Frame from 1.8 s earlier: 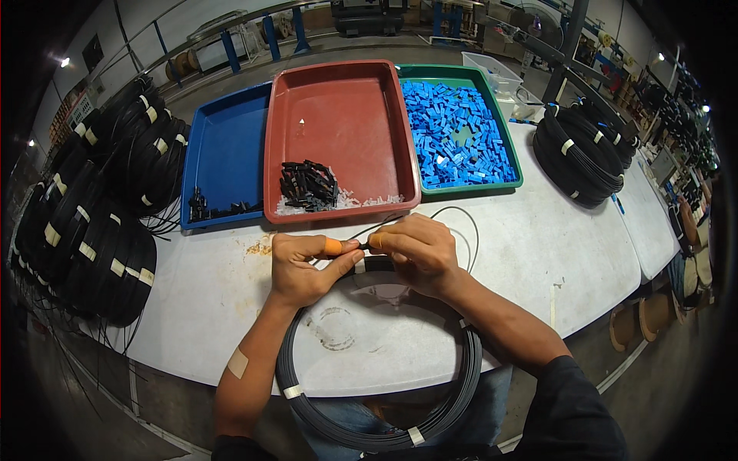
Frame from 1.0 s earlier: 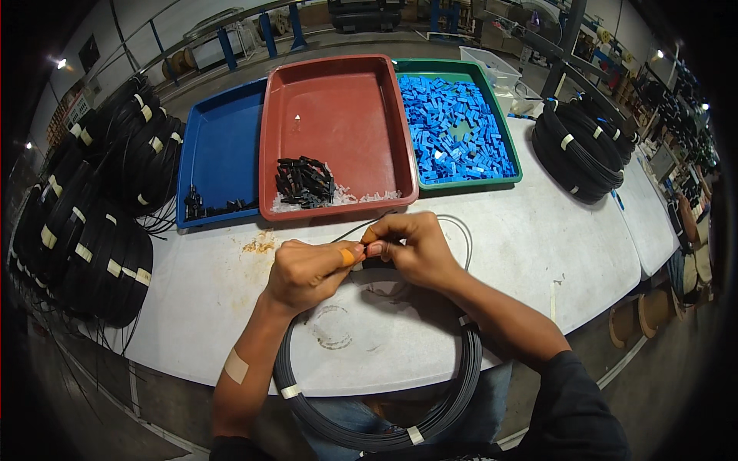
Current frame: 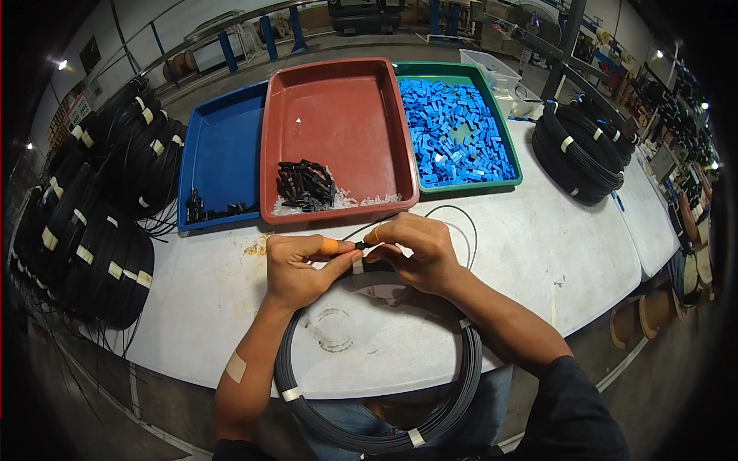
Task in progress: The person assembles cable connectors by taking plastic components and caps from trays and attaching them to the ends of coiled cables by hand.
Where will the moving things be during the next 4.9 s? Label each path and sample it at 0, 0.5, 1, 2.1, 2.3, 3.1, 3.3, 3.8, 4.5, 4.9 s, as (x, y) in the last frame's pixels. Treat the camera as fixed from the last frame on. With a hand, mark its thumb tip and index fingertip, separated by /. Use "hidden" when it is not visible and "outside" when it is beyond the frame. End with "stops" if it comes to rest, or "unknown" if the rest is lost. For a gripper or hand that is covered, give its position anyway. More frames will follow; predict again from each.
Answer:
coiled black cable with tape bands: (378, 355) (378, 355) (378, 355) (381, 357) (381, 355) (380, 351) (380, 346) (378, 331) (379, 351) (380, 354)
black connector body: (361, 245) (359, 246) (357, 243) (355, 245) (355, 242) (364, 229) (360, 240) (366, 247) (360, 218) (363, 223)
left hand: (356, 255)/(351, 245) (343, 250)/(350, 247) (335, 250)/(346, 250) (346, 253)/(335, 218) (345, 252)/(335, 216) (320, 200)/(318, 183) (338, 197)/(340, 185) (344, 197)/(347, 191) (339, 225)/(339, 219) (343, 232)/(344, 224)
right hand: (374, 250)/(374, 240) (374, 252)/(372, 241) (367, 247)/(366, 235) (396, 253)/(361, 241) (394, 250)/(361, 239) (385, 237)/(371, 221) (385, 244)/(372, 229) (396, 256)/(376, 236) (388, 228)/(381, 213) (388, 233)/(379, 217)

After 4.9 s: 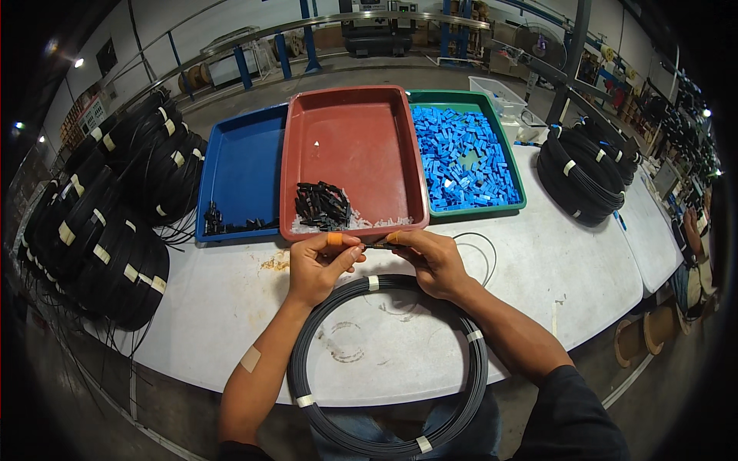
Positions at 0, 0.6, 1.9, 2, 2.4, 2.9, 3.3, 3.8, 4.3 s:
black connector body: (375, 243) (376, 246) (377, 254) (381, 253) (378, 264) (378, 270) (373, 269) (376, 270) (372, 263)
small translucent white cap: (362, 247) (363, 247) (365, 259) (369, 258) (366, 271) (366, 277) (363, 277) (365, 278) (361, 267)
left hand: (356, 250)/(358, 243) (358, 252)/(353, 245) (364, 266)/(363, 247) (367, 268)/(364, 244) (370, 276)/(367, 246) (368, 283)/(370, 253) (366, 279)/(370, 246) (370, 282)/(375, 248) (378, 283)/(371, 246)
right hand: (398, 253)/(390, 238) (404, 253)/(391, 237) (406, 252)/(390, 240) (410, 251)/(392, 241) (405, 261)/(388, 252) (404, 265)/(384, 260) (403, 264)/(382, 257) (402, 265)/(383, 259) (397, 261)/(385, 249)

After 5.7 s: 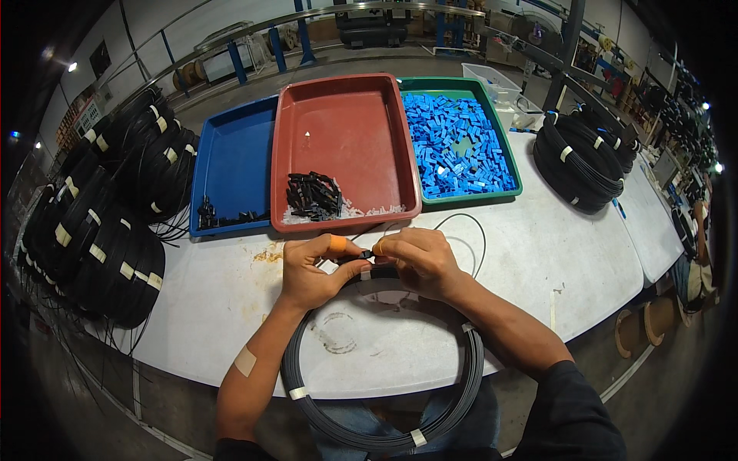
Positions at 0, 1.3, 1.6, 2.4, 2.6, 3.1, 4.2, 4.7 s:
coiled black cable with tape bands: (382, 356) (394, 323) (397, 316) (396, 326) (386, 342) (383, 357) stops
black connector body: (364, 255) (344, 269) (347, 265) (348, 266) (344, 267) (360, 249) stops
blue connector housing: hidden hidden hidden (451, 163) (442, 145) (324, 226) (335, 236) (340, 248)
left hand: (367, 264)/(358, 251) (448, 173)/(453, 162) (461, 175)/(463, 165) (452, 176)/(454, 169) (443, 152)/(444, 144) (329, 227)/(318, 215) (335, 244)/(331, 235) (338, 253)/(338, 243)
right hand: (392, 260)/(380, 250) (361, 272)/(364, 263) (362, 270)/(366, 263) (362, 271)/(366, 262) (361, 269)/(363, 260) (376, 253)/(376, 243) (383, 248)/(373, 236) (384, 250)/(373, 239)

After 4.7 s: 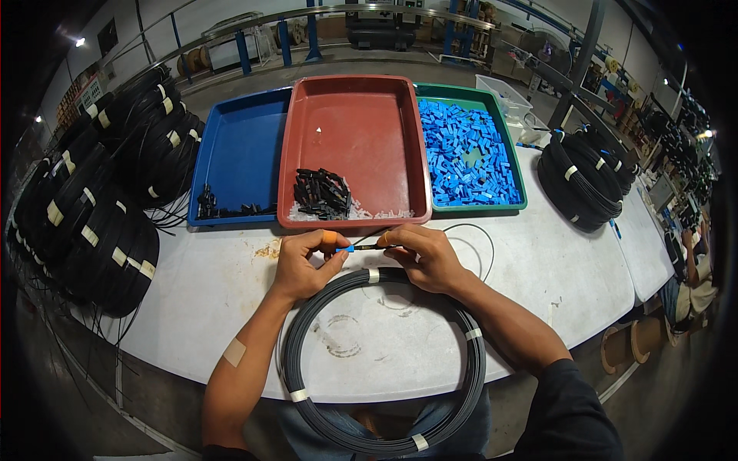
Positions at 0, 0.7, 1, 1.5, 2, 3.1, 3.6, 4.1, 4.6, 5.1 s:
black connector body: (366, 247) (371, 253) (371, 259) (370, 255) (373, 256) (373, 257) (375, 260) stops
blue connector housing: (346, 249) (353, 257) (353, 267) (355, 261) hidden hidden hidden hidden hidden hidden
left hand: (344, 254)/(344, 244) (360, 264)/(356, 241) (361, 273)/(355, 233) (363, 267)/(361, 245) (365, 266)/(363, 257) (362, 266)/(362, 259) (362, 270)/(362, 263) (365, 273)/(365, 267) (364, 275)/(362, 269) (362, 278)/(359, 273)
right hand: (391, 254)/(381, 242) (388, 256)/(384, 246) (389, 258)/(389, 254) (387, 259)/(385, 252) (391, 259)/(386, 252) (379, 260)/(382, 250) (383, 262)/(384, 251) (383, 262)/(383, 252) stops

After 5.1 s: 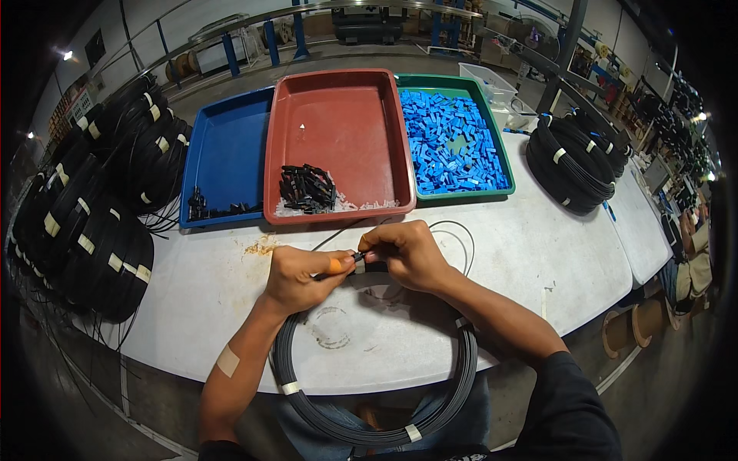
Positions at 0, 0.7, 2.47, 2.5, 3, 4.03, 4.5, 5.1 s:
blue connector housing: hidden (359, 271) hidden hidden (347, 260) (338, 257) (339, 253) (338, 247)
left hand: (348, 270)/(346, 264) (351, 277)/(346, 277) (343, 268)/(344, 261) (345, 268)/(346, 260) (342, 266)/(342, 261) (348, 263)/(318, 196) (349, 262)/(326, 204) (344, 261)/(322, 204)

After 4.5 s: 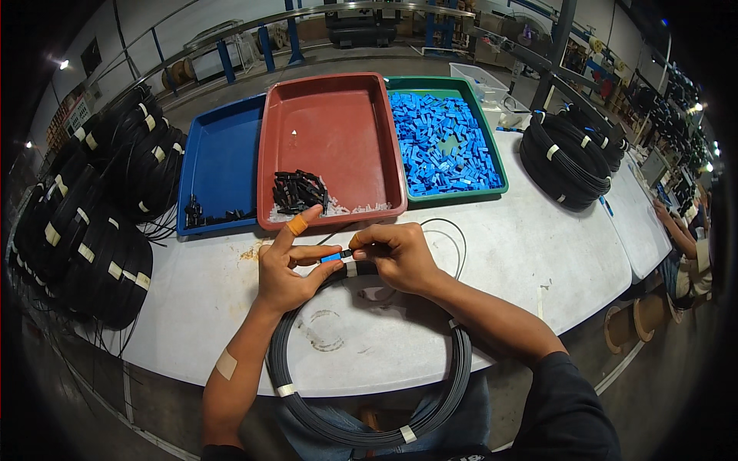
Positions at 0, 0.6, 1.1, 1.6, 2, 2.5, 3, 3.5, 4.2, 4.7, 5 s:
coiled black cable with tape bands: (370, 354) (370, 354) (369, 354) (370, 351) (357, 374) (308, 453) (369, 417) (396, 339) (391, 329) (400, 330) (387, 327)
black connector body: (347, 252) (346, 246) (347, 244) (358, 273) (362, 322) (412, 417) (436, 319) (444, 272) (425, 220) stops
blue connector housing: (331, 257) (330, 251) (326, 248) (343, 279) (353, 339) (425, 448) (449, 336) (455, 283) (439, 222) stops
left hand: (341, 266)/(316, 208) (336, 264)/(312, 209) (323, 258)/(302, 215) (278, 265)/(262, 231) (271, 428)/(235, 392) outside/(217, 454) outside (510, 378)/(526, 332) (513, 343)/(488, 289) (323, 365)/(318, 340) (219, 287)/(222, 279)
right hand: (358, 253)/(353, 245) (360, 248)/(354, 239) (360, 248)/(355, 236) (357, 287)/(354, 262) (365, 311)/(339, 291) (338, 410)/(304, 406) (314, 298)/(296, 236) (486, 276)/(457, 257) (489, 185)/(487, 174) (367, 200)/(369, 196) (353, 243)/(354, 238)

